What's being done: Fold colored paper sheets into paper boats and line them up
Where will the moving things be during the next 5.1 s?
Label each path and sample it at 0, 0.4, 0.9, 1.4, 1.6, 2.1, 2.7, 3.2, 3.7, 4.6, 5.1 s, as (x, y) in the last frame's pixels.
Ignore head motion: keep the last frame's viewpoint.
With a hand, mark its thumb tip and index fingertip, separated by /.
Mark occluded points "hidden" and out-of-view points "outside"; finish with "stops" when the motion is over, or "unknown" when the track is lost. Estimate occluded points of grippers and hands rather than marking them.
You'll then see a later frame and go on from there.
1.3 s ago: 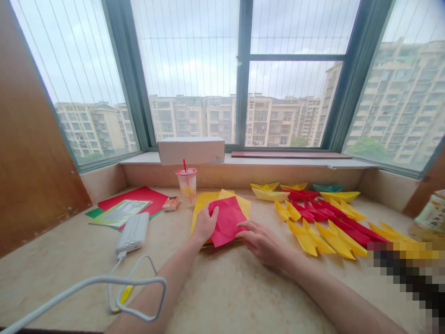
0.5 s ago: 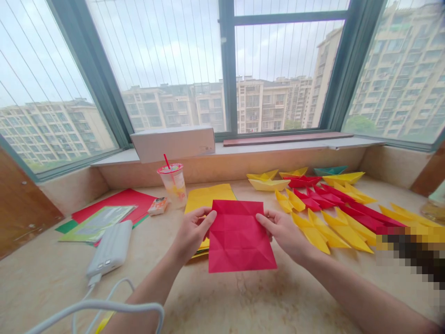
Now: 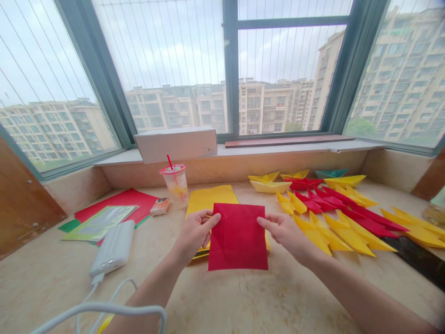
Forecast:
red square paper sheet: (238, 237) (244, 225) (242, 204) (241, 197) (236, 205) (249, 207) (249, 205) (245, 207) (241, 207) (255, 208) (247, 219)
left hand: (223, 214)/(221, 219) (219, 211)/(219, 219) (227, 219)/(225, 220) (231, 225)/(221, 220) (233, 227)/(219, 223) (242, 229)/(232, 219) (239, 222)/(246, 237) (246, 229)/(245, 229) (246, 230)/(248, 232) (240, 235)/(255, 239) (253, 243)/(254, 241)
right hand: (257, 218)/(254, 226) (268, 211)/(263, 224) (267, 209)/(259, 213) (268, 209)/(268, 201) (264, 213)/(266, 199) (246, 228)/(238, 221) (261, 215)/(254, 207) (272, 207)/(259, 200) (258, 220)/(251, 210) (262, 215)/(258, 206) (252, 227)/(249, 220)

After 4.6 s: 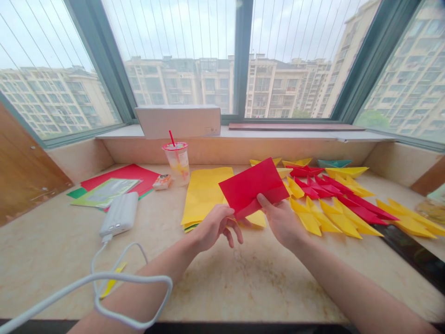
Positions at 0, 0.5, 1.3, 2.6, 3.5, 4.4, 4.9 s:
red square paper sheet: (253, 187) (245, 197) (247, 193) (240, 203) (242, 212) (244, 214) (242, 208)
left hand: (237, 210)/(250, 215) (248, 218)/(250, 217) (249, 214)/(248, 213) (227, 193)/(226, 205) (231, 198)/(232, 205) (230, 196)/(231, 202) (230, 196)/(224, 204)
right hand: (260, 195)/(257, 187) (249, 204)/(247, 198) (260, 192)/(253, 190) (259, 210)/(247, 205) (246, 211)/(242, 208) (246, 222)/(243, 223) (252, 203)/(248, 204)

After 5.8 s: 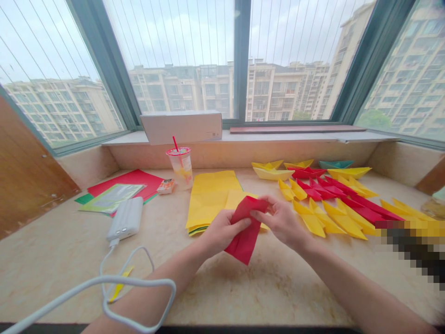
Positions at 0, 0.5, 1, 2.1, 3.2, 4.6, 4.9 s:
red square paper sheet: (247, 228) (241, 226) (248, 221) (240, 204) (246, 212) (246, 216) (249, 220)
left hand: (253, 221)/(253, 226) (240, 205)/(248, 211) (247, 209)/(254, 211) (239, 206)/(232, 205) (245, 205)/(249, 206) (245, 229)/(250, 216) (250, 226)/(250, 219)
right hand: (251, 212)/(251, 206) (248, 217)/(237, 212) (254, 208)/(249, 197) (254, 204)/(254, 188) (252, 211)/(244, 208) (262, 201)/(254, 197) (258, 211)/(253, 199)

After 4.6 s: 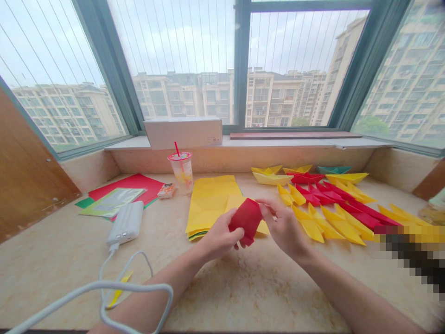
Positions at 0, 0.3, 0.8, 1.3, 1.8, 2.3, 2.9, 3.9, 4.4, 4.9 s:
red square paper sheet: (246, 221) (249, 225) (249, 233) (247, 223) (248, 214) (253, 214) (253, 216) (246, 226) (243, 226) (242, 227)
left hand: (245, 234)/(250, 221) (250, 232)/(250, 224) (253, 236)/(256, 227) (249, 222)/(246, 211) (241, 212)/(239, 201) (237, 210)/(243, 206) (234, 206)/(240, 196) (254, 228)/(253, 213) (249, 230)/(249, 228) (247, 229)/(248, 228)
right hand: (262, 206)/(254, 202) (258, 217)/(253, 204) (252, 223)/(246, 225) (259, 217)/(251, 213) (260, 208)/(263, 189) (263, 204)/(261, 195) (262, 202)/(256, 194) (250, 217)/(252, 196) (257, 211)/(254, 212) (258, 217)/(254, 216)

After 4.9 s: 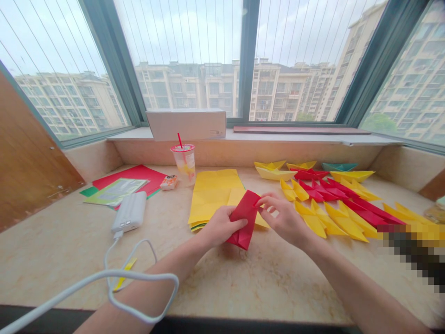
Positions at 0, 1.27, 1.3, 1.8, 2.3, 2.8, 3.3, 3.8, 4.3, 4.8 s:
red square paper sheet: (244, 220) (248, 215) (248, 215) (250, 214) (248, 222) (251, 232) (253, 241) stops
left hand: (250, 222)/(250, 220) (249, 222)/(251, 219) (249, 222)/(251, 220) (247, 220)/(249, 219) (250, 227)/(251, 223) (252, 237)/(252, 228) (252, 248)/(251, 242) (254, 250)/(251, 245) (256, 229)/(245, 243) (252, 228)/(247, 238)
right hand: (260, 210)/(256, 209) (259, 221)/(249, 215) (259, 221)/(250, 216) (256, 221)/(250, 221) (263, 207)/(256, 214) (264, 220)/(256, 211) (259, 226)/(254, 231) (258, 227)/(254, 233) (257, 224)/(257, 229) (259, 227)/(254, 232)

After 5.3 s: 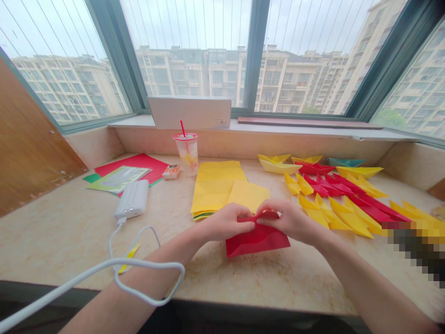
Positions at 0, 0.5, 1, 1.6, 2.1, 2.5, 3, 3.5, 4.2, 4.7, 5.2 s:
red square paper sheet: (257, 236) (257, 233) (249, 221) (247, 233) (249, 222) (252, 222) (250, 217) (249, 212) (253, 208) (252, 211) (260, 215)
left hand: (256, 227)/(252, 232) (259, 222)/(251, 230) (255, 207)/(251, 212) (258, 214)/(254, 216) (249, 202)/(252, 207) (256, 202)/(252, 203) (259, 212)/(259, 200) (256, 204)/(255, 201) (251, 196)/(256, 200) (255, 203)/(256, 200) (258, 202)/(258, 211)
right hand: (259, 220)/(258, 221) (258, 217)/(260, 212) (263, 207)/(257, 205) (259, 215)/(246, 208) (257, 213)/(247, 196) (258, 206)/(254, 190) (258, 205)/(256, 187) (260, 202)/(259, 184) (267, 202)/(260, 195) (259, 202)/(255, 197) (262, 202)/(257, 198)

